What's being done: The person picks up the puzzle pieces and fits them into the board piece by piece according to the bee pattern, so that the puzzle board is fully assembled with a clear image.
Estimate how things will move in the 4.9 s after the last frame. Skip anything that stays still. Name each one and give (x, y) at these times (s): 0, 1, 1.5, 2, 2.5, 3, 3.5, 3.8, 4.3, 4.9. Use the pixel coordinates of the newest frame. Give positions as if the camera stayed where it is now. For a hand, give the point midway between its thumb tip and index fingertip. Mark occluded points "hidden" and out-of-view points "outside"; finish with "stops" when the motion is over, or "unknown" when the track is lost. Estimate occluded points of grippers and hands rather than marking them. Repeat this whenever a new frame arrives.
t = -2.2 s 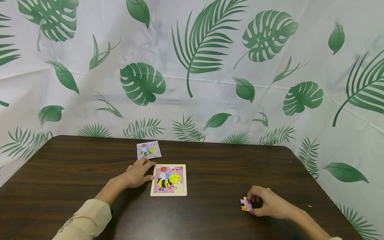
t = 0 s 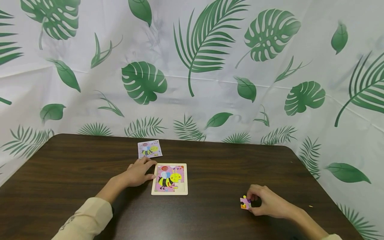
pink and yellow jigsaw piece: (245, 203) (231, 197) (219, 194) (206, 189) (192, 187) (182, 187) (179, 187) stops
right hand: (250, 205) (235, 198) (224, 195) (211, 190) (196, 188) (186, 188) stops

